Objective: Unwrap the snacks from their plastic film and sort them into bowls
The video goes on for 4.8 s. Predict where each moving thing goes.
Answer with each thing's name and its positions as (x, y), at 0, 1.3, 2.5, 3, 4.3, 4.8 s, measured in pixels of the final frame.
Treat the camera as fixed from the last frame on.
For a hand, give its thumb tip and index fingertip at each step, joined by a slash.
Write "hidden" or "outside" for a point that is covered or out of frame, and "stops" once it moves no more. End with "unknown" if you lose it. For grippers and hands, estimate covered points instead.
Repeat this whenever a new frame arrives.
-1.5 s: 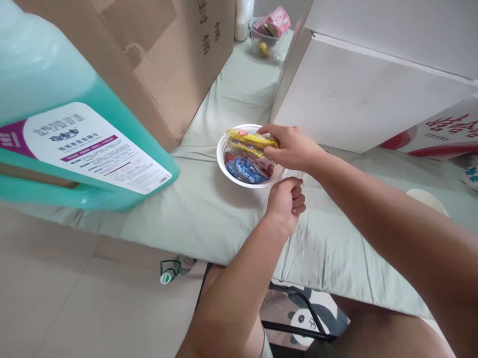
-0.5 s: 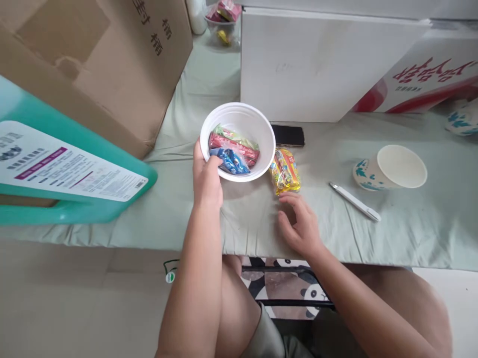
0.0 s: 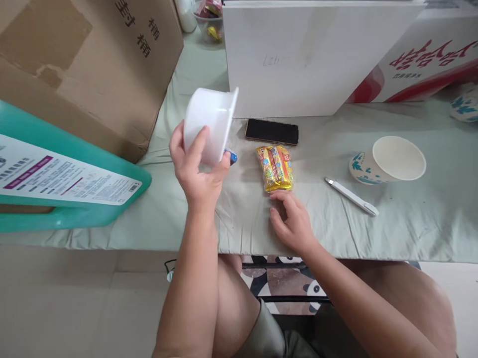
white plastic bowl: (211, 125) (222, 84) (383, 137) stops
bundle of yellow snack sticks: (276, 168) (276, 168) (276, 168) (281, 160) (325, 185) (325, 168)
film-wrapped blue snack bundle: (232, 157) (240, 178) stops
white utility knife: (352, 197) (352, 197) (366, 192) (345, 187) (360, 168) (355, 173)
left hand: (226, 150)/(206, 132) (196, 134)/(201, 120) (367, 148)/(357, 144) (291, 179)/(289, 159) (329, 185)/(322, 172) (315, 173)/(318, 176)
right hand: (273, 209)/(268, 200) (299, 210)/(294, 203) (368, 195)/(361, 191) (346, 192)/(337, 189) (334, 175)/(337, 176) (334, 177)/(326, 180)

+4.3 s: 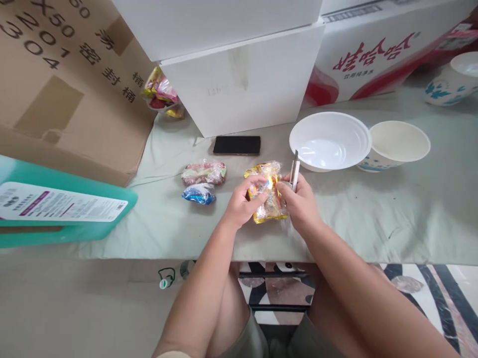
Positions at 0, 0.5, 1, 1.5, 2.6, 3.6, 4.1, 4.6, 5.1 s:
bundle of yellow snack sticks: (266, 193) (263, 178) (262, 172) hidden (306, 198) (294, 193) (289, 193) (284, 189) (282, 195)
white utility knife: (295, 175) (286, 180) (275, 180) (303, 191) hidden hidden hidden hidden hidden
clear plastic film: hidden hidden hidden hidden (270, 192) (270, 191) (267, 202) (262, 199) (257, 196)
left hand: (268, 193)/(266, 181) (261, 182)/(267, 184) (261, 185)/(262, 187) unknown
right hand: (275, 183)/(283, 183) (271, 185)/(270, 188) (271, 182)/(271, 201) (297, 196)/(299, 205) (363, 195)/(351, 193) (293, 211)/(294, 217) (285, 204)/(279, 201) (279, 204)/(281, 167) (275, 183)/(282, 166)

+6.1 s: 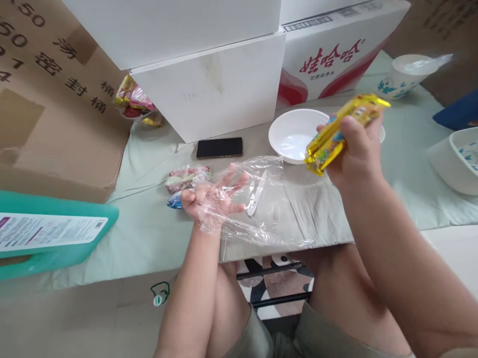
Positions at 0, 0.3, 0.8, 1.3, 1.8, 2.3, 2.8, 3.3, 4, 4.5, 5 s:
white plastic bowl: (297, 134) (297, 134) (302, 130) (266, 134) stops
bundle of yellow snack sticks: (344, 132) (290, 126) (254, 131) stops
clear plastic film: (250, 202) (248, 192) (250, 192) (252, 189) (269, 187) (264, 187) (278, 187) (255, 182) (272, 188) (274, 200) (270, 238)
left hand: (190, 174)/(214, 193) (209, 182)/(214, 199) (205, 182)/(208, 198) (206, 182)/(210, 197) (238, 181)/(235, 183) (191, 156)/(208, 163) (247, 182)/(246, 182) (221, 171)/(221, 169) (221, 172)/(221, 178) (245, 196)/(237, 179) (240, 226)/(247, 198)
right hand: (339, 119)/(347, 95) (274, 130)/(288, 96) (295, 162)/(293, 157) (287, 158)/(276, 154) (292, 160)/(294, 165) (310, 150)/(314, 156) (318, 145)/(323, 153) (295, 164)/(302, 166) (326, 164)/(328, 166) (318, 185)/(318, 162) (262, 220)/(255, 205)

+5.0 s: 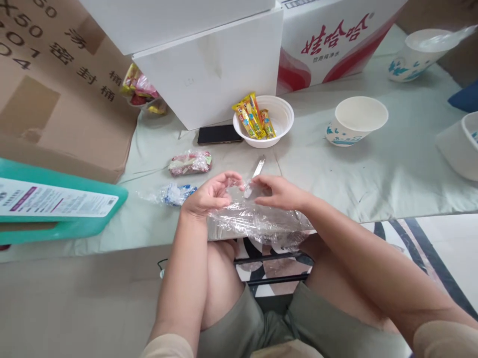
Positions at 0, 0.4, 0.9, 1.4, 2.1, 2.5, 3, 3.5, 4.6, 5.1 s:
clear plastic film: (260, 217) (272, 189) (272, 183) (266, 185) (270, 170) (276, 176) (274, 184) (272, 179) hidden (369, 119)
left hand: (231, 203)/(239, 178) (231, 171)/(251, 159) (256, 163)/(254, 164) (247, 165)/(246, 166) (262, 169)/(257, 167) (249, 160)/(252, 170) (255, 179)/(259, 170) (270, 177)/(269, 164) (355, 110)/(371, 106) (360, 94)/(364, 90)
right hand: (255, 201)/(249, 188) (275, 164)/(282, 165) (284, 163)/(290, 169) (288, 157)/(293, 157) (276, 166)/(277, 164) (298, 162)/(289, 173) (286, 168)/(283, 163) (276, 184)/(273, 186) (297, 155)/(294, 157) (297, 153)/(295, 153)

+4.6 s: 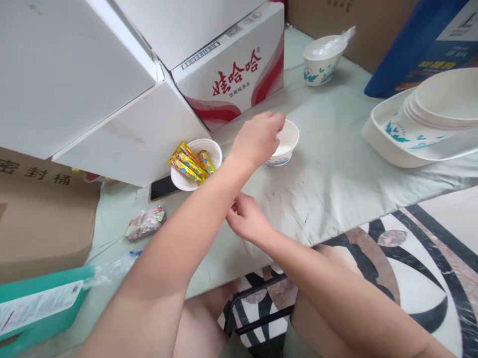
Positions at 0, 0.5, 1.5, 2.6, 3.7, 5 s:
bundle of red and green snack bars: (146, 224) (146, 224) (146, 232) (176, 222) (168, 219) (187, 213)
white utility knife: (206, 228) (206, 228) (206, 228) (206, 228) (206, 228) (186, 215)
left hand: (267, 143)/(275, 139) (261, 132)/(261, 129) (144, 254)/(141, 267) unknown
right hand: (222, 206)/(221, 208) (221, 204)/(219, 205) (162, 234)/(148, 223) (179, 247)/(182, 233) (198, 232)/(203, 227) (191, 225)/(196, 225)

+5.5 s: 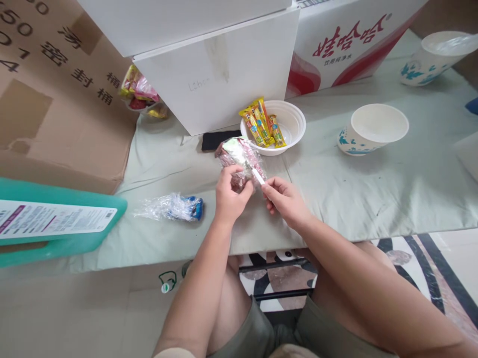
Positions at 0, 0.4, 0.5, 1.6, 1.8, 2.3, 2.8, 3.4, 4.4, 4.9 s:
bundle of red and green snack bars: (240, 161) (212, 158) (206, 159) (254, 184) (256, 183) (262, 186) (262, 191) (262, 191) (255, 191) (268, 196)
white utility knife: (258, 177) (251, 189) (252, 190) (295, 178) stops
clear plastic film: hidden hidden hidden (254, 184) (256, 181) (262, 185) (257, 191) (255, 220) (251, 218) (244, 217)
left hand: (251, 183)/(242, 172) (226, 169)/(205, 166) (218, 167)/(199, 165) (240, 180)/(240, 177) (226, 174)/(227, 176) (225, 177)/(224, 172) (218, 178)/(223, 180) (220, 199)/(222, 204) (236, 178)/(231, 190) (216, 169)/(219, 186)
right hand: (259, 184)/(264, 192) (253, 195)/(260, 202) (255, 196)/(261, 202) (280, 195)/(277, 199) (289, 189)/(287, 190) (305, 171)/(303, 162) (296, 182)/(292, 181) (293, 224)/(292, 232) (260, 203)/(253, 179) (269, 188)/(255, 192)

